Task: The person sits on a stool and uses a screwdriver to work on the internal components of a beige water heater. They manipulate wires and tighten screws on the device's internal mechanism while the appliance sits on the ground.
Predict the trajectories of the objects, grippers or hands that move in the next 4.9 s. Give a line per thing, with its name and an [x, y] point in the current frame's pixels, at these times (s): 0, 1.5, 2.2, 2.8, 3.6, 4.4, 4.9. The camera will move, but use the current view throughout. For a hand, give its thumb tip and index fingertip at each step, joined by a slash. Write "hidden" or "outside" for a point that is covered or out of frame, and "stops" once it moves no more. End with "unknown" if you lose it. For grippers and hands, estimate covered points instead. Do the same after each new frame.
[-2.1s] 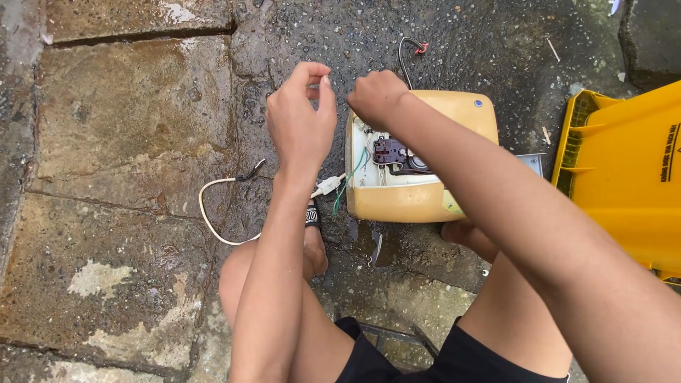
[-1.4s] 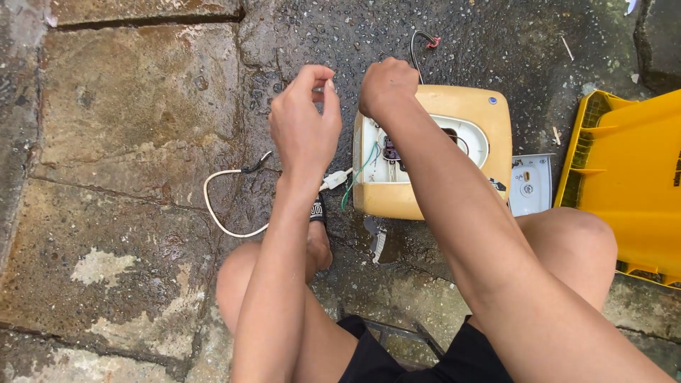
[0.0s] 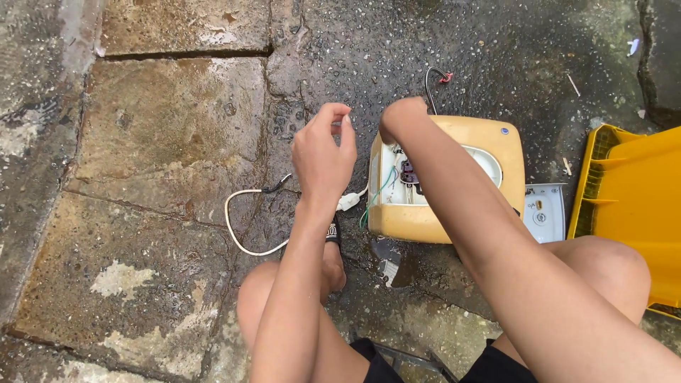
screwdriver with gray-green handle: hidden [538, 170] [509, 148] [510, 148] [509, 151] [498, 156] [495, 158]
thin green and blue wires: [379, 191] [365, 178] [376, 178] [330, 177] [328, 186] [333, 185] [335, 176]
left hand: [341, 122]/[350, 113] [355, 182]/[350, 188] [382, 183]/[375, 181] [369, 175]/[370, 177] [364, 169]/[364, 172] [380, 167]/[373, 168] [383, 170]/[379, 168]
right hand: [399, 139]/[402, 132] [545, 181]/[536, 165] [517, 158]/[507, 142] [518, 159]/[508, 141] [517, 161]/[508, 145] [506, 165]/[498, 149] [503, 166]/[495, 152]

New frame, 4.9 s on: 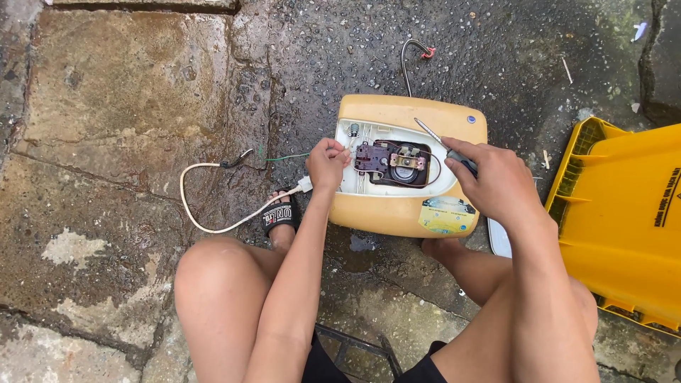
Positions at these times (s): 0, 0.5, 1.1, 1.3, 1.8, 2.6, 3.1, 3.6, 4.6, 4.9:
screwdriver with gray-green handle: [449, 151] [452, 155] [446, 152] [466, 139] [638, 158] [576, 219] [518, 190] [510, 181] [558, 178] [564, 161]
thin green and blue wires: [295, 156] [293, 158] [302, 175] [303, 175] [291, 186] [341, 170] stops
small metal screw: hidden hidden hidden hidden hidden hidden hidden hidden [527, 176] [509, 160]
left hand: [346, 153]/[342, 151] [347, 155]/[343, 155] [353, 160]/[348, 159] [350, 161]/[347, 161] [340, 157]/[337, 158] [488, 164]/[489, 145] [493, 158]/[492, 142] [491, 155]/[491, 139] [494, 160]/[507, 141] [498, 157]/[501, 161]
right hand: [455, 162]/[451, 144] [458, 164]/[455, 148] [452, 164]/[448, 146] [470, 155]/[468, 129] [635, 159]/[639, 140] [582, 214]/[581, 209] [508, 189]/[510, 187] [503, 183]/[504, 184] [530, 184]/[533, 176] [518, 174]/[525, 165]

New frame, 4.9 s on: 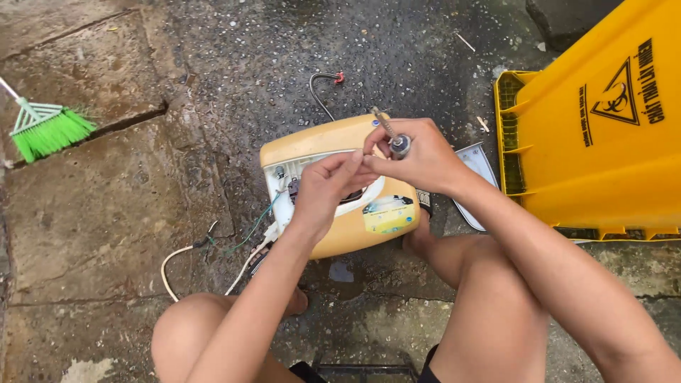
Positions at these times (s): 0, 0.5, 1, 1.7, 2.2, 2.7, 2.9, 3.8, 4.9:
screwdriver with gray-green handle: [397, 141] [302, 186] [298, 174] [303, 192] [326, 232] [309, 192] [315, 175] [277, 158] [288, 181]
small metal screw: [363, 155] [256, 153] [245, 144] [242, 165] [269, 238] [260, 208] hidden hidden hidden
left hand: [356, 157]/[365, 158] [250, 159]/[256, 153] [236, 144]/[248, 140] [236, 165]/[246, 161] [265, 243]/[267, 238] [257, 214]/[259, 203] [275, 198]/[279, 195] [289, 186]/[293, 185] [305, 190]/[276, 143]
right hand: [370, 164]/[370, 155] [309, 195]/[306, 181] [307, 181]/[292, 174] [306, 186]/[289, 190] [330, 234]/[323, 222] [344, 180]/[334, 158] [332, 154]/[334, 133] [279, 162]/[271, 151] [289, 178]/[287, 150]

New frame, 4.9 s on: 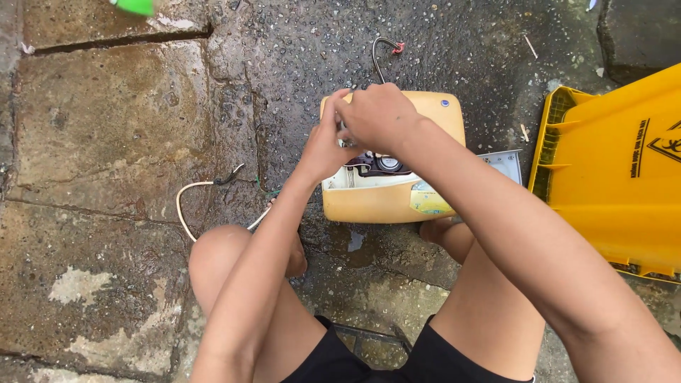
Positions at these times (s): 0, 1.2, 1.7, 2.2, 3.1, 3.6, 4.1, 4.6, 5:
screwdriver with gray-green handle: [345, 135] hidden hidden hidden hidden hidden hidden [393, 151] [419, 142]
thin green and blue wires: [317, 151] [317, 151] [325, 160] [329, 167] [335, 159] [331, 157] [325, 159] [329, 161] [333, 153]
left hand: [365, 148]/[349, 92] [359, 150]/[348, 119] [350, 148]/[339, 111] [321, 166]/[318, 165] [337, 166]/[337, 166] [338, 166]/[336, 165] [338, 161]/[333, 154] [344, 163]/[340, 156] [336, 162]/[335, 165]
right hand: [348, 133]/[352, 103] [342, 128]/[367, 126] [347, 127]/[360, 117] [357, 126]/[380, 119] [355, 121]/[368, 110] [371, 130]/[374, 123] [378, 146]/[373, 144] [409, 158]/[397, 150] [433, 149]/[418, 136]

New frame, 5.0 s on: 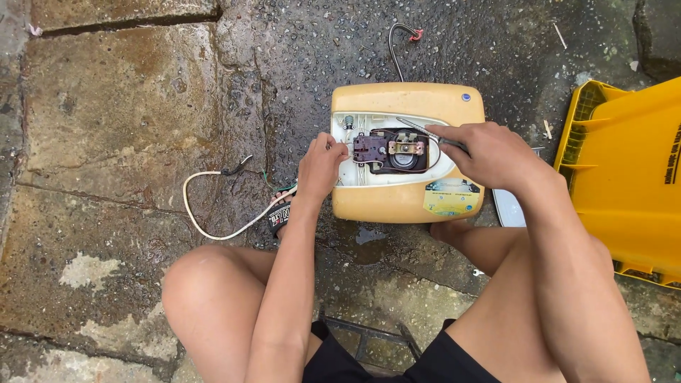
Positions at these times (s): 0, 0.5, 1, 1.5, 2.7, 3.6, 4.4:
screwdriver with gray-green handle: [436, 137] [447, 140] [370, 149] [354, 145] [362, 156] [444, 151] [465, 145]
thin green and blue wires: [343, 147] [340, 153] [342, 151] [329, 148] [337, 154] stops
right hand: [452, 147]/[436, 131] [464, 149]/[446, 136] [360, 163]/[361, 158] [349, 147]/[352, 155] [347, 157]/[342, 163] [425, 159]/[421, 173] [455, 158]/[454, 142]

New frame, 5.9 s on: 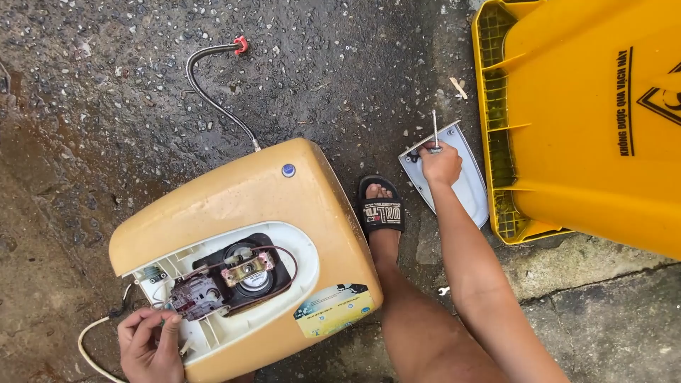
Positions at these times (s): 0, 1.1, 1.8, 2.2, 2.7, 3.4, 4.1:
screwdriver with gray-green handle: [435, 147] [553, 274] outside outside outside outside outside
thin green and blue wires: [162, 305] [147, 351] [147, 351] [147, 351] [147, 351] [147, 351] hidden
small metal screw: hidden [453, 246] outside outside outside outside outside
left hand: [179, 317]/[173, 318] [99, 381]/[86, 356] outside outside outside outside outside
right hand: [423, 150]/[425, 150] [467, 260]/[485, 239] outside outside outside outside outside

